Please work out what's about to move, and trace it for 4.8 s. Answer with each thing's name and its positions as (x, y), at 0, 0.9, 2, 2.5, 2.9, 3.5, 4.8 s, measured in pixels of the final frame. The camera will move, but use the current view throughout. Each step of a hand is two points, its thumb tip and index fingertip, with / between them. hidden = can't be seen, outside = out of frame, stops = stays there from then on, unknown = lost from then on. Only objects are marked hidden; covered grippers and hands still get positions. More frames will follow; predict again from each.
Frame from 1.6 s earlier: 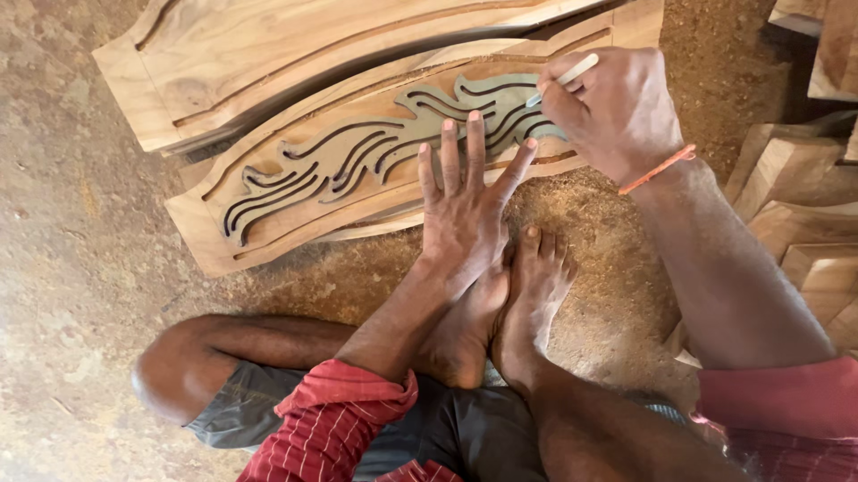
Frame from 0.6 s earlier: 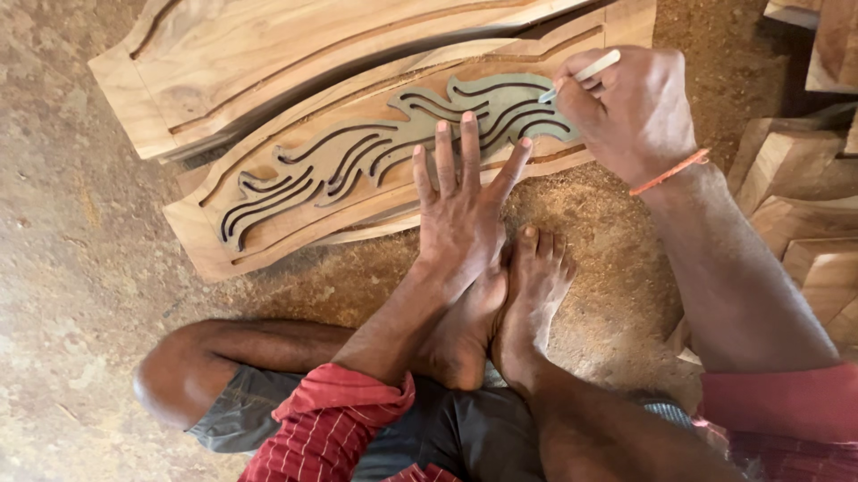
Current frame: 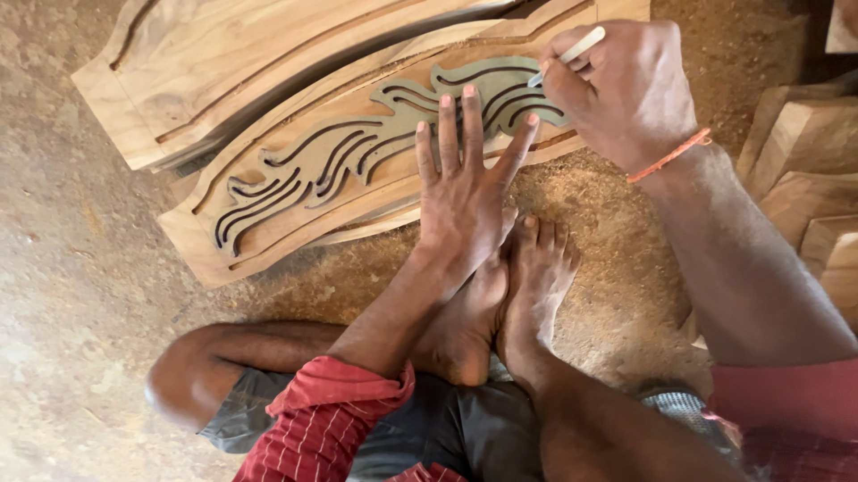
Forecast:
white pen: (567, 56) (559, 58) (558, 74) (552, 78) (550, 82) (591, 81) (523, 126)
left hand: (473, 189)/(536, 114) (464, 179)/(537, 108) (463, 172)/(543, 103) (464, 171)/(540, 107) (465, 175)/(538, 109) (462, 175)/(543, 107) (487, 203)/(511, 132)
right hand: (562, 53)/(557, 64) (581, 45)/(570, 36) (557, 64)/(606, 64) (544, 64)/(553, 82) (542, 69)/(544, 86) (584, 77)/(572, 86) (506, 126)/(501, 123)

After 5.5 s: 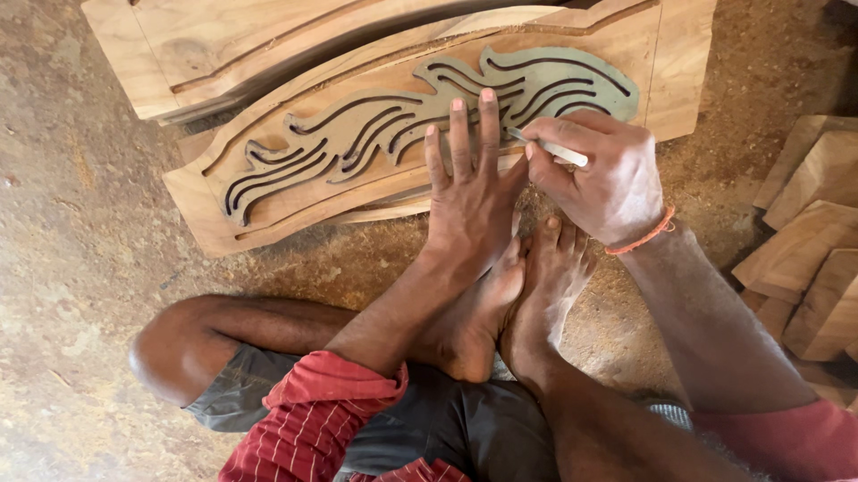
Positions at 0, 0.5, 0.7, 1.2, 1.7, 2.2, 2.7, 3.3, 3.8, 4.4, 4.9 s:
white pen: (550, 147) (550, 149) (571, 138) (588, 121) (611, 97) (623, 90) (626, 95) (633, 101) (627, 92) (620, 90) (630, 101)
left hand: (508, 184)/(538, 142) (511, 182)/(540, 140) (491, 181)/(553, 127) (480, 183)/(558, 120) (486, 184)/(558, 122) (470, 184)/(550, 125) (469, 183)/(548, 125) (471, 180)/(554, 123) (473, 185)/(552, 121) (481, 174)/(578, 117) (484, 173)/(574, 120)
right hand: (532, 146)/(532, 136) (539, 141)/(535, 135) (553, 126)/(548, 127) (568, 108)/(562, 110) (602, 85)/(590, 87) (612, 79)/(609, 89) (619, 86)/(606, 88) (619, 87)/(610, 84) (617, 83)/(611, 85) (596, 82)/(601, 99) (624, 91)/(621, 99)

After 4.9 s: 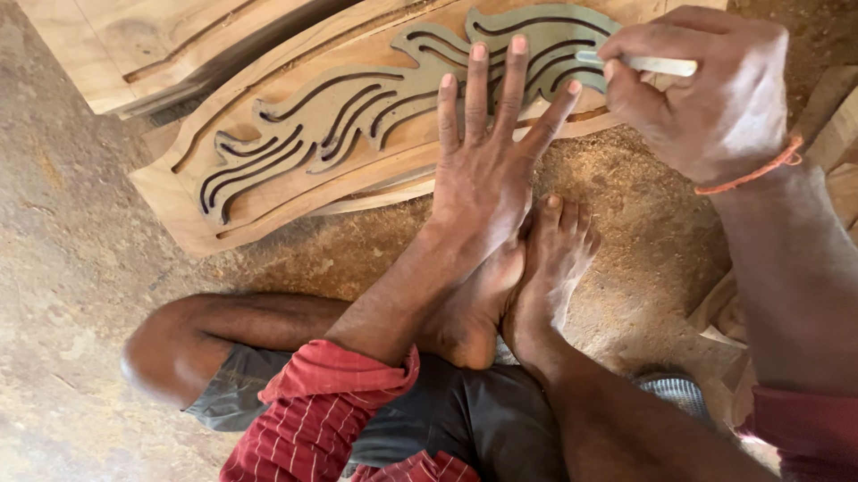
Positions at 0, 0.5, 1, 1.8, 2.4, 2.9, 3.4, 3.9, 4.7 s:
white pen: (637, 63) (643, 61) (650, 68) (633, 40) (598, 49) (575, 62) (568, 60) stops
left hand: (478, 150)/(575, 86) (484, 147)/(579, 84) (489, 142)/(585, 80) (497, 131)/(596, 65) (500, 136)/(588, 69) (509, 131)/(587, 78) (496, 125)/(587, 78) (505, 132)/(592, 80) (484, 152)/(561, 75)
right hand: (630, 52)/(626, 61) (634, 59)/(632, 62) (631, 59)/(637, 57) (623, 21)/(616, 14) (602, 34)/(608, 58) (564, 53)/(569, 63) (541, 56)/(554, 70) (534, 59)/(548, 72) (560, 68)/(564, 76)

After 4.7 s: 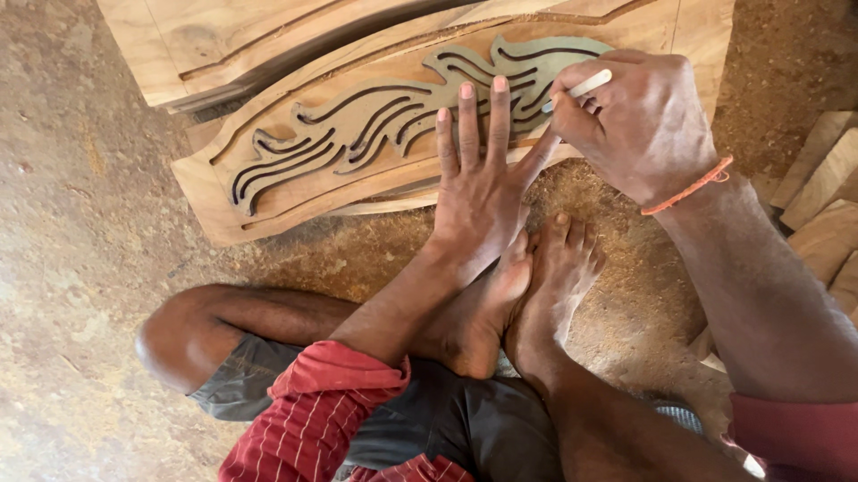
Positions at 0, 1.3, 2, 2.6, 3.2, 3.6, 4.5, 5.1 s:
white pen: (576, 91) (563, 99) (557, 107) (553, 120) outside outside hidden hidden
left hand: (498, 169)/(575, 103) (503, 149)/(581, 94) (524, 143)/(593, 87) (516, 186)/(523, 128) (512, 220)/(521, 126) (431, 246)/(408, 213) (527, 319)/(528, 297) (452, 242)/(440, 216)
right hand: (574, 95)/(577, 103) (569, 91)/(560, 108) (550, 102)/(548, 119) (546, 122)/(539, 106) outside outside (531, 266)/(544, 242) (529, 265)/(552, 238)

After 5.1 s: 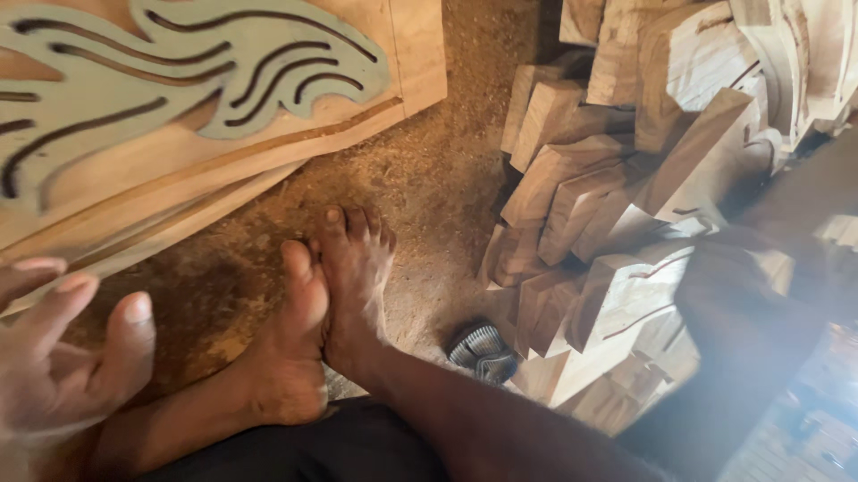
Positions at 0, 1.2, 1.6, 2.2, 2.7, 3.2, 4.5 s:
white pen: hidden (502, 71) (410, 43) (338, 53) (320, 43) (302, 60) (361, 123)
left hand: (205, 289)/(170, 265) (298, 243)/(243, 150) (351, 199)/(324, 95) (346, 199)/(324, 91) (314, 169)/(325, 84) (325, 175)/(320, 82) (289, 171)/(315, 86)
right hand: (320, 259)/(335, 223) (529, 48)/(465, 56) (381, 50)/(373, 40) (310, 57)/(312, 52) (295, 50)/(298, 52) (283, 70)/(286, 71) (335, 104)/(326, 96)

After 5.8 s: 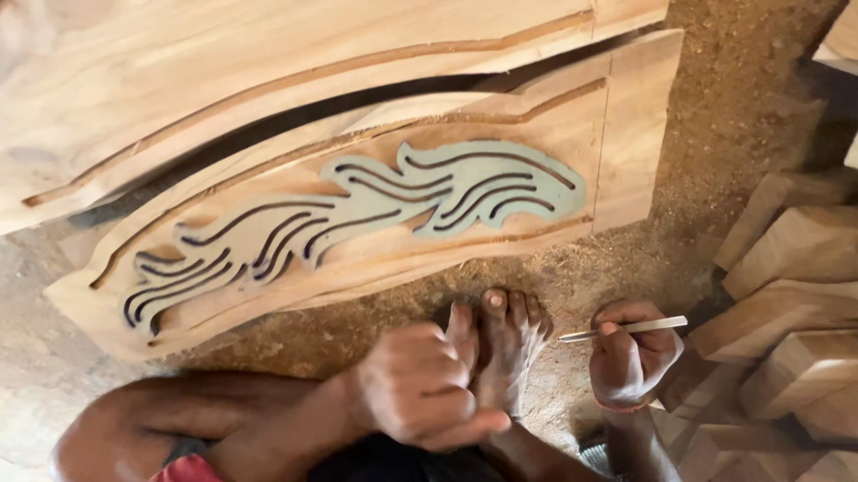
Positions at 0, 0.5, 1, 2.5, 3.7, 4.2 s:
white pen: (623, 329) (646, 313) (651, 313) (627, 252) (559, 249) (576, 227)
left hand: (495, 415)/(426, 411) (470, 415)/(487, 405) (469, 415)/(482, 411) (533, 311)/(543, 253) (516, 296)/(555, 244) (519, 290)/(551, 240)
right hand: (612, 326)/(606, 320) (635, 310)/(627, 308) (637, 310)/(628, 309) (591, 231)/(596, 226) (529, 238)/(530, 212) (541, 213)/(546, 194)

